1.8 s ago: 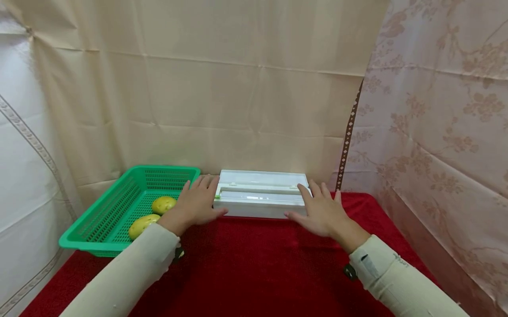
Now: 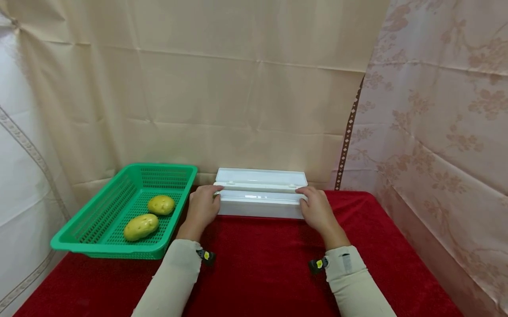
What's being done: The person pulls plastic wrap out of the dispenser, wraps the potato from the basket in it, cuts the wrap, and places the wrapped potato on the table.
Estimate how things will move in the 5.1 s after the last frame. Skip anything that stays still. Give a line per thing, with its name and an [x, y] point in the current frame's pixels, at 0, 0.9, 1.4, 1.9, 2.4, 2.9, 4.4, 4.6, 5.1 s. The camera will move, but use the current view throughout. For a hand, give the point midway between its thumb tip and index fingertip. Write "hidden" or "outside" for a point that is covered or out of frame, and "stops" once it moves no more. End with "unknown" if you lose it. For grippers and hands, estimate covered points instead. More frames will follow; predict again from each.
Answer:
right hand: [300, 195] [296, 202] [296, 201] [296, 202] [296, 205] [296, 204] [296, 198] [295, 196] [298, 193]

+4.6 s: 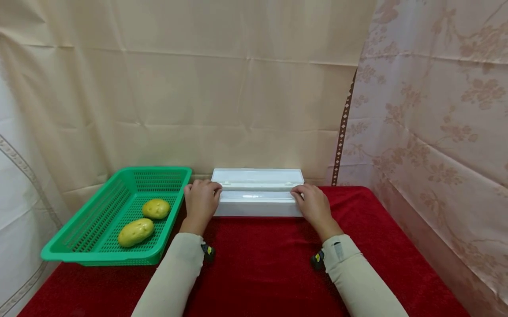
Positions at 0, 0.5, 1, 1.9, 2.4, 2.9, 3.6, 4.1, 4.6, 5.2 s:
clear plastic wrap: [256, 195] [257, 193] [258, 193] [258, 190] [258, 186] [259, 182] [259, 178] stops
left hand: [222, 189] [221, 189] [221, 188] [217, 182] [215, 175] [213, 168] [210, 161] [208, 156] [206, 155] [201, 160]
right hand: [292, 194] [295, 191] [297, 189] [302, 185] [305, 178] [309, 171] [313, 163] [317, 159] [321, 157] [328, 161]

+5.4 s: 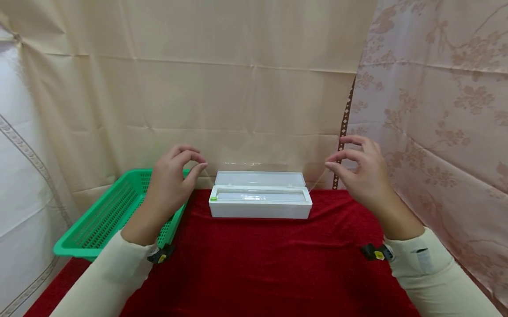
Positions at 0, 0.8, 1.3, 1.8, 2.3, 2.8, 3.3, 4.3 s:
clear plastic wrap: [264, 178] [265, 190] [266, 208] [266, 229] [263, 245] [263, 252] stops
left hand: [205, 165] [201, 187] [200, 222] [200, 263] [204, 296] [208, 300] [212, 303] [217, 311]
right hand: [329, 165] [340, 186] [344, 220] [344, 256] [331, 290] [322, 306] [315, 309] [305, 277]

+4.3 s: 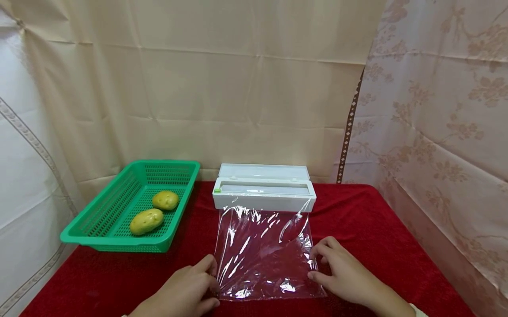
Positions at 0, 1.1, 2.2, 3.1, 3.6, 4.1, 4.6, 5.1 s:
left hand: [221, 302] [212, 269] [168, 202] [162, 210] [156, 215] [154, 214] [151, 215] [154, 208]
right hand: [309, 270] [290, 268] [298, 268] [298, 259] stops

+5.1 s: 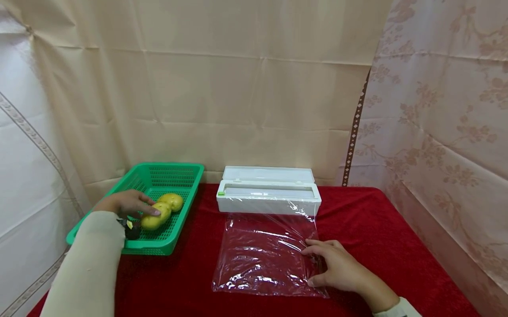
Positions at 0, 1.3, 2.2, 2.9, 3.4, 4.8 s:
yellow potato: [155, 217] [209, 197] [262, 241] [272, 257] stops
left hand: [158, 210] [209, 194] [264, 237] [274, 253] [274, 256] [238, 284]

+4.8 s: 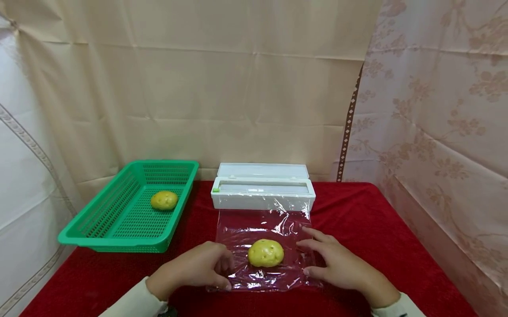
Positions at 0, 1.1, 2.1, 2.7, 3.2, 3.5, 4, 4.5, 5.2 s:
clear plastic wrap: [264, 245] [264, 242] [263, 231] [263, 228] stops
yellow potato: [266, 254] [266, 254] [265, 250] [265, 245] [265, 241] [265, 238] [266, 236] [265, 236] [266, 240]
left hand: [233, 279] [216, 285] [222, 249] [224, 234] [229, 235] [229, 236] [229, 239] [233, 237] [231, 241]
right hand: [300, 259] [310, 288] [307, 250] [303, 240] [302, 240] [301, 240] [300, 240] stops

